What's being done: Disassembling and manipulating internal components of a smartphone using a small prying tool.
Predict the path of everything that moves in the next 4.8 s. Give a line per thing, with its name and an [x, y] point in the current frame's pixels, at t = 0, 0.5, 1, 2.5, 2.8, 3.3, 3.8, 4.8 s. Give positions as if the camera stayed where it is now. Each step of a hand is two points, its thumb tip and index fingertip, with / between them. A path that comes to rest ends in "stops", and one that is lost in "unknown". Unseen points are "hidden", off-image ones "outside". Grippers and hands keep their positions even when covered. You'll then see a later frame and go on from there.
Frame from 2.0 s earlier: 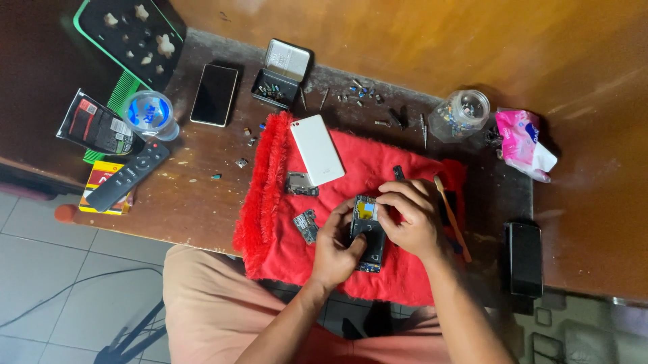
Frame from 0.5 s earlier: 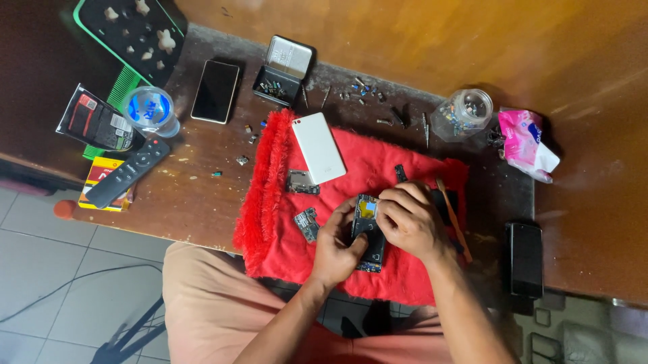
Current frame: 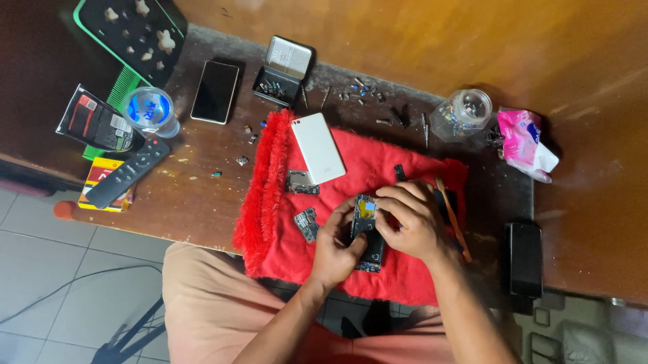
orange toothbrush: [453, 220] [453, 220] [453, 220] [453, 220] hidden hidden hidden [466, 212]
right hand: [375, 208]/[376, 206] [379, 204]/[376, 197] [379, 202]/[379, 197] [366, 200]/[368, 195] [381, 204]/[383, 198] [417, 177]/[417, 175] [430, 181]/[429, 173] [463, 200]/[468, 192]

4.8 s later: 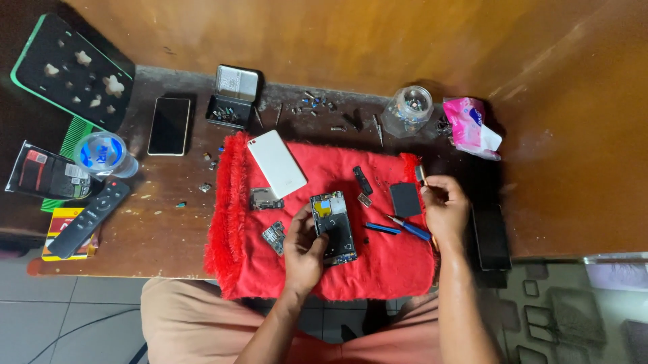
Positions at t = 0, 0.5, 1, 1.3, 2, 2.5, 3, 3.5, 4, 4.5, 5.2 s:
opened smartphone chassis: [333, 227] [331, 221] [339, 231] [338, 233] [314, 209] [313, 224] [333, 233] [331, 234] [304, 231] [336, 238] [331, 229]
orange toothbrush: [426, 200] [427, 213] [431, 219] stops
left hand: [329, 237]/[315, 203] [327, 235]/[313, 202] [334, 241]/[328, 210] [335, 246]/[331, 212] [310, 221]/[306, 193] [307, 236]/[304, 209] [329, 246]/[327, 217] [328, 246]/[325, 218] [299, 245]/[294, 218] [330, 247]/[328, 223] [330, 240]/[312, 204]
right hand: [424, 190]/[426, 181] [416, 202]/[417, 200] [385, 229]/[385, 225] [385, 229]/[383, 225] [385, 230]/[385, 225] [378, 236]/[379, 230] [372, 237]/[369, 234] [372, 237]/[373, 236] [367, 245]/[367, 245] [366, 243]/[366, 243] [365, 239]/[365, 239]

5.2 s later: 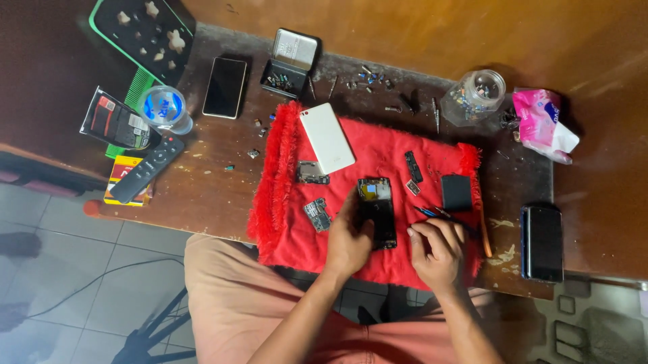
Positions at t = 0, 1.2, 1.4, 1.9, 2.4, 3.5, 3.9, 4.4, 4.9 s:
opened smartphone chassis: [377, 213] [377, 209] [373, 224] [358, 208] [353, 206] stops
phone circuit board: [318, 214] [311, 209] [345, 191] [409, 216] [402, 218] [356, 193] stops
left hand: [375, 224]/[360, 185] [376, 225]/[370, 194] [367, 226]/[361, 199] [352, 216]/[344, 179] [351, 216]/[337, 179] [351, 204]/[345, 195] stops
right hand: [411, 229]/[411, 228] [308, 216]/[311, 208] [341, 192]/[347, 179] [414, 213]/[419, 202] [412, 214]/[416, 198] [410, 218]/[410, 206] [404, 221]/[404, 211] stops

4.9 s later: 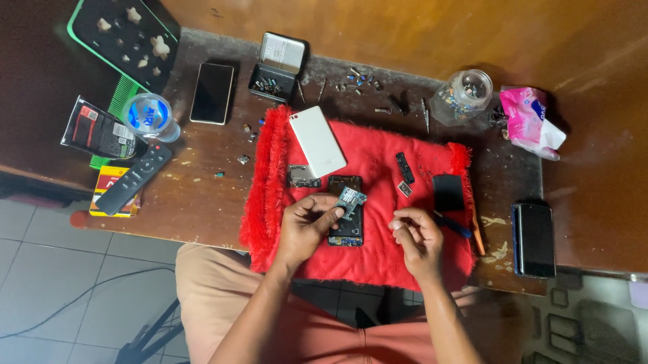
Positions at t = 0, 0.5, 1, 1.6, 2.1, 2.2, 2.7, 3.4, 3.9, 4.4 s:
phone circuit board: [350, 201] [349, 219] [363, 221] [366, 220] [366, 220] [367, 219] [365, 223] [349, 213] stops
left hand: [342, 211]/[339, 201] [340, 216]/[337, 215] [354, 219]/[355, 221] [351, 222]/[351, 204] [353, 222]/[354, 203] [353, 222]/[354, 202] [360, 227]/[355, 203] [342, 210]/[336, 190] stops
right hand: [396, 225]/[396, 215] [396, 226]/[396, 216] [377, 230]/[378, 225] [380, 227]/[380, 229] [381, 226]/[380, 230] [382, 226]/[380, 229] [381, 224]/[379, 227] [380, 227]/[381, 225] stops

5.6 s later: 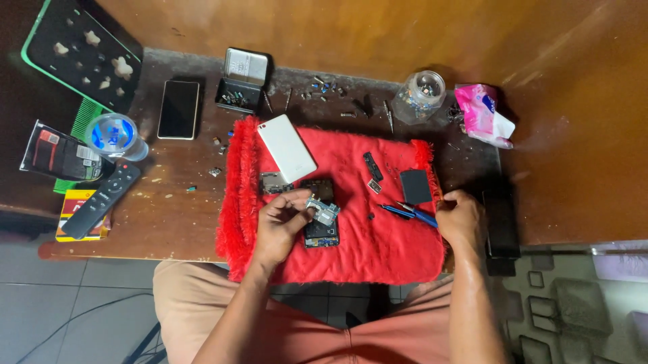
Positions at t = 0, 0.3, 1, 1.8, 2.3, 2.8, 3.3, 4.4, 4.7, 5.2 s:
phone circuit board: [323, 210] [323, 210] [319, 206] [319, 204] [320, 204] [315, 199] stops
orange toothbrush: [441, 198] [450, 177] [354, 209] [359, 208] [364, 204] [363, 208] [362, 205] [334, 210] [346, 208] [339, 211]
right hand: [442, 204]/[444, 198] [448, 193]/[453, 189] [353, 214]/[364, 203] [368, 208]/[367, 207] [367, 204]/[372, 205] [366, 207]/[371, 203] [369, 207]/[371, 206] [332, 211]/[348, 206] [342, 211]/[357, 206] [339, 211]/[353, 205]

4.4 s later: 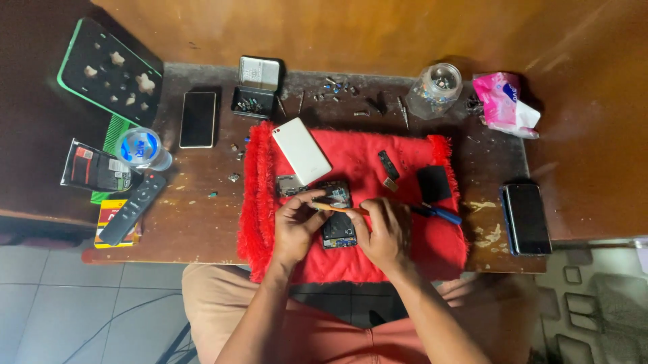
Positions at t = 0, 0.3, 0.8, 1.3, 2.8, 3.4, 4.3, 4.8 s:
orange toothbrush: [349, 211] [361, 209] [354, 212] [369, 205] [350, 213] [356, 215] [365, 213] [370, 212]
right hand: [347, 212]/[363, 207] [357, 212]/[372, 206] [354, 213]/[368, 206] [367, 207]/[380, 201] [347, 212]/[361, 208] [355, 213]/[368, 209] [362, 212]/[376, 208] [368, 210]/[381, 207]

